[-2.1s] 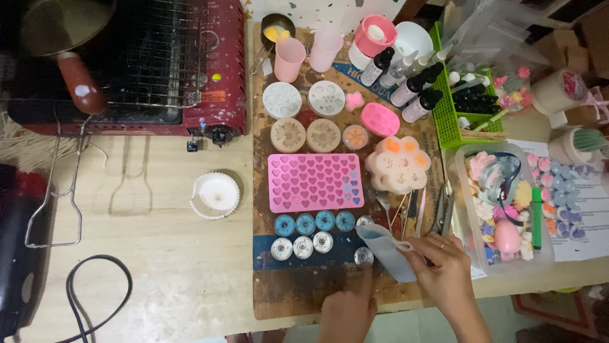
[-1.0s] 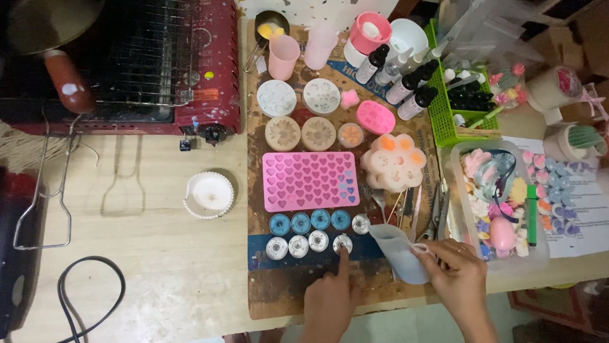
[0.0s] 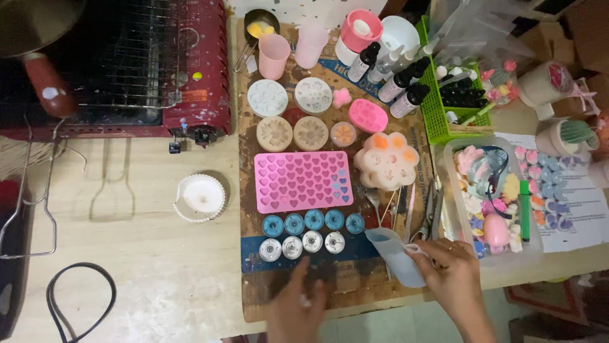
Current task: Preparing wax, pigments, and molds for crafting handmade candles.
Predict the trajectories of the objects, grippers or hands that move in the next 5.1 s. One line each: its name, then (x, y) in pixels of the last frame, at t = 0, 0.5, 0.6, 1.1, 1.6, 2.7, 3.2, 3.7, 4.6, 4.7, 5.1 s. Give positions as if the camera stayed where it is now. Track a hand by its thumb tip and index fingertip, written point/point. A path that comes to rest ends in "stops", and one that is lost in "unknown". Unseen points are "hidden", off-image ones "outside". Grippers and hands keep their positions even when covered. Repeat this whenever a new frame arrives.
translucent silicone pouring cup: (396, 256) (394, 256) (392, 257) (375, 270) (375, 274) (373, 277) (350, 281) stops
crumpled white tissue: (304, 300) (203, 313) (203, 311) (197, 309) stops
left hand: (321, 286)/(306, 255) (185, 290)/(180, 272) (186, 294)/(181, 272) (193, 295)/(188, 271) (194, 294)/(189, 271) (198, 293)/(191, 272) stops
right hand: (414, 253)/(418, 245) (415, 255)/(421, 246) (414, 258)/(418, 248) (397, 272)/(395, 260) (397, 275)/(395, 262) (399, 277)/(401, 267) (367, 277)/(370, 267) (368, 279)/(371, 266) stops

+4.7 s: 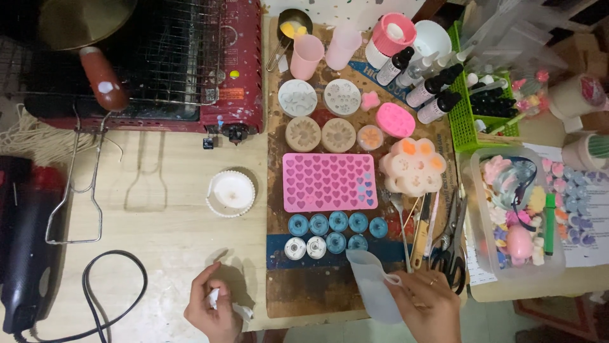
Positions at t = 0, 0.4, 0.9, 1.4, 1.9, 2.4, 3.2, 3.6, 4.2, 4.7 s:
translucent silicone pouring cup: (373, 286) (373, 286) (372, 284) (375, 282) (393, 299) (348, 288) (347, 287) (346, 286) (352, 285) (335, 288)
right hand: (392, 284)/(396, 272) (392, 283)/(396, 271) (388, 278)/(390, 267) (396, 283)/(398, 273) (421, 308)/(431, 302) (366, 289)/(366, 277) (364, 285)/(360, 269) (363, 283)/(358, 267) (372, 284)/(374, 271) (355, 287)/(354, 274)

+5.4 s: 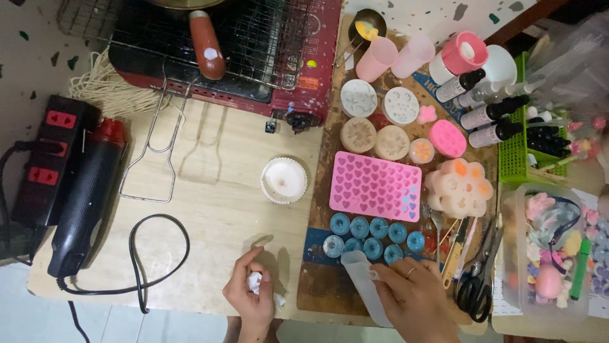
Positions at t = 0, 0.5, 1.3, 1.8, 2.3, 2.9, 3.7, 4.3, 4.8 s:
translucent silicone pouring cup: (366, 286) (361, 284) (364, 279) (360, 268) (356, 262) (355, 261) (384, 263) (272, 174) (269, 179)
crumpled white tissue: (255, 283) (255, 284) (256, 284) (256, 284) (257, 284) (259, 283) (260, 277) (266, 269) (252, 265)
left hand: (263, 271)/(257, 248) (265, 271)/(258, 247) (264, 273)/(257, 248) (264, 273)/(257, 248) (266, 273)/(257, 249) (268, 273)/(259, 248) (268, 266)/(261, 247) (275, 256)/(265, 245) (285, 250)/(274, 245)
right hand: (379, 282)/(375, 268) (373, 280)/(369, 268) (376, 277)/(371, 264) (375, 280)/(362, 261) (380, 288)/(357, 259) (377, 283)/(358, 261) (398, 268)/(401, 253) (283, 197)/(292, 195) (283, 218)/(294, 202)

